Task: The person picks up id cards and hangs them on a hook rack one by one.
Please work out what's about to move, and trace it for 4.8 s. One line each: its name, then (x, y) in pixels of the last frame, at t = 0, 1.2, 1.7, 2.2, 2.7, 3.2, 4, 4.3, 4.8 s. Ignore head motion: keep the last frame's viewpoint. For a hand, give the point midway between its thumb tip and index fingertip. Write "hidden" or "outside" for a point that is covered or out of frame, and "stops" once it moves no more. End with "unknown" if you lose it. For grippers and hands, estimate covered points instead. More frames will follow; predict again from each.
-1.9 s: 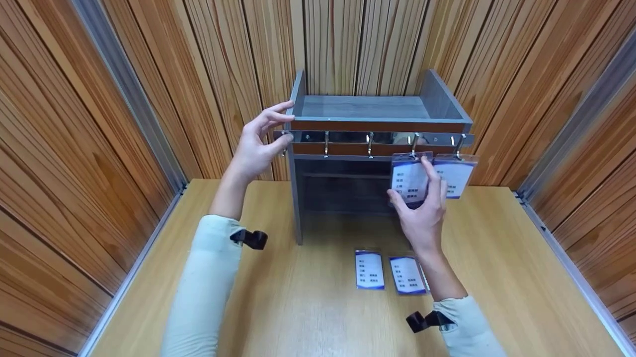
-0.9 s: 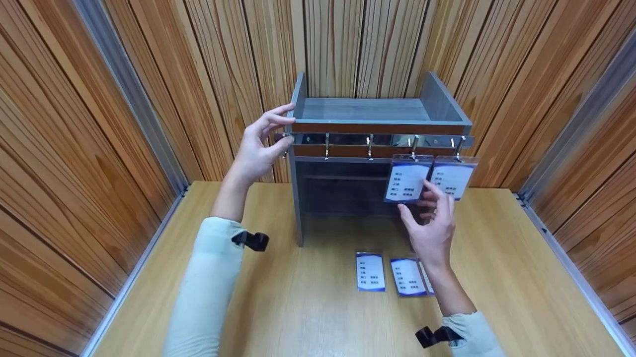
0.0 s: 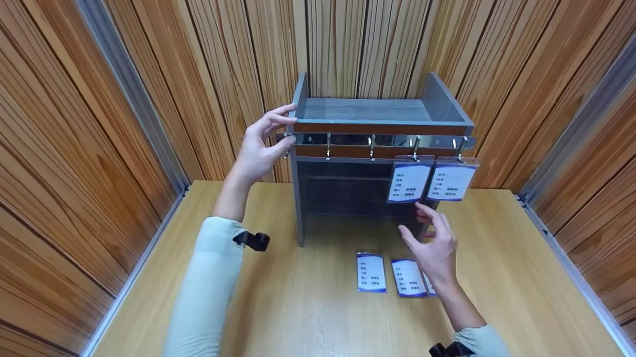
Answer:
blue and white ID card in clear holder: (428, 281) (428, 281) (428, 281) (428, 281) (428, 281) (436, 274) stops

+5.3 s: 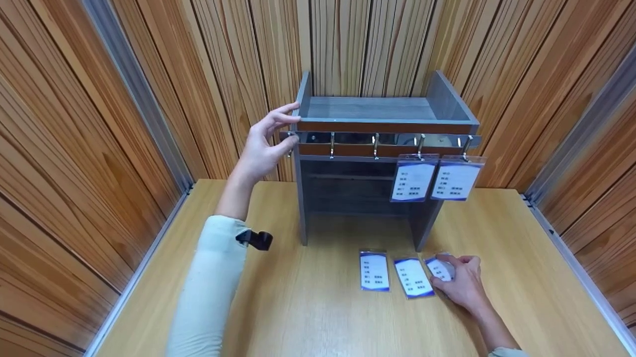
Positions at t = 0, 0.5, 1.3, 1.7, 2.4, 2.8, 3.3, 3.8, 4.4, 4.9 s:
blue and white ID card in clear holder: (444, 274) (443, 269) (441, 260) (436, 263) (419, 255) (411, 251) (398, 245) (390, 235) (385, 220) (380, 208)
right hand: (438, 268) (440, 268) (437, 264) (431, 268) (417, 261) (409, 258) (396, 252) (388, 241) (384, 221) (380, 208)

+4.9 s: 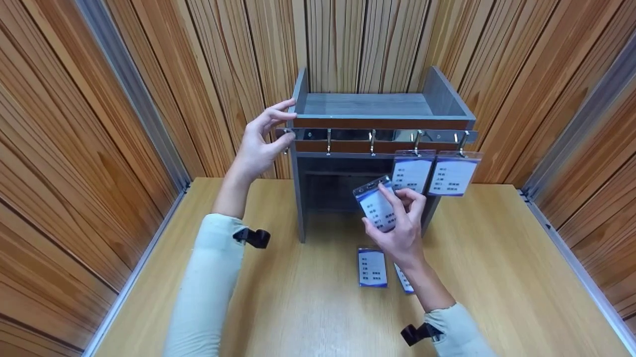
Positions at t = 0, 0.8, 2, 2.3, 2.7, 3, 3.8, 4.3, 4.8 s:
blue and white ID card in clear holder: (378, 204) (379, 185) (376, 177) (376, 177) (375, 177) (373, 178) (371, 174) stops
right hand: (377, 205) (378, 184) (375, 173) (375, 173) (374, 173) (372, 171) (369, 172) (372, 180) (378, 195)

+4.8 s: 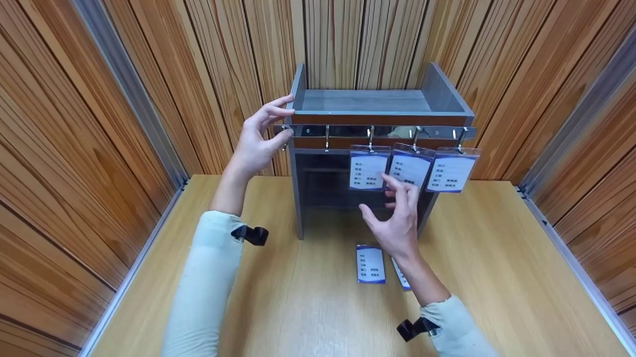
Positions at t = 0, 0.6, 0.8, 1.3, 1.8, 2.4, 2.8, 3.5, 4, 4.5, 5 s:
blue and white ID card in clear holder: (403, 275) (403, 275) (403, 275) (403, 275) (403, 275) (403, 275) (403, 275) (407, 270) (407, 269) (403, 265) (401, 260)
right hand: (376, 192) (374, 216) (376, 223) (386, 237) (400, 249) (408, 256) (406, 259) (401, 261) stops

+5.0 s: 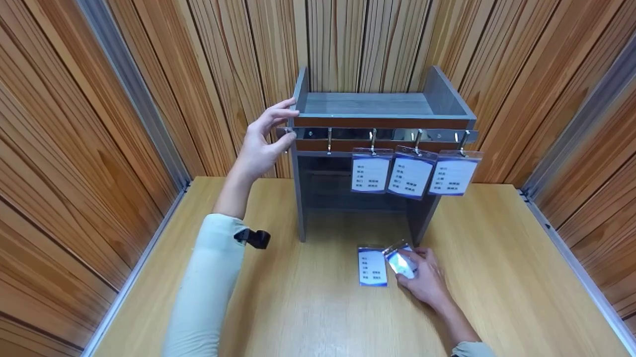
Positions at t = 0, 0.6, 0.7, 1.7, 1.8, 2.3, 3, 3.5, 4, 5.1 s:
blue and white ID card in clear holder: (402, 263) (407, 260) (407, 257) (405, 251) (403, 250) (396, 246) (376, 242) (364, 235) (353, 222) (339, 196)
right hand: (403, 265) (406, 263) (407, 262) (404, 253) (402, 252) (394, 248) (376, 244) (364, 238) (351, 225) (338, 197)

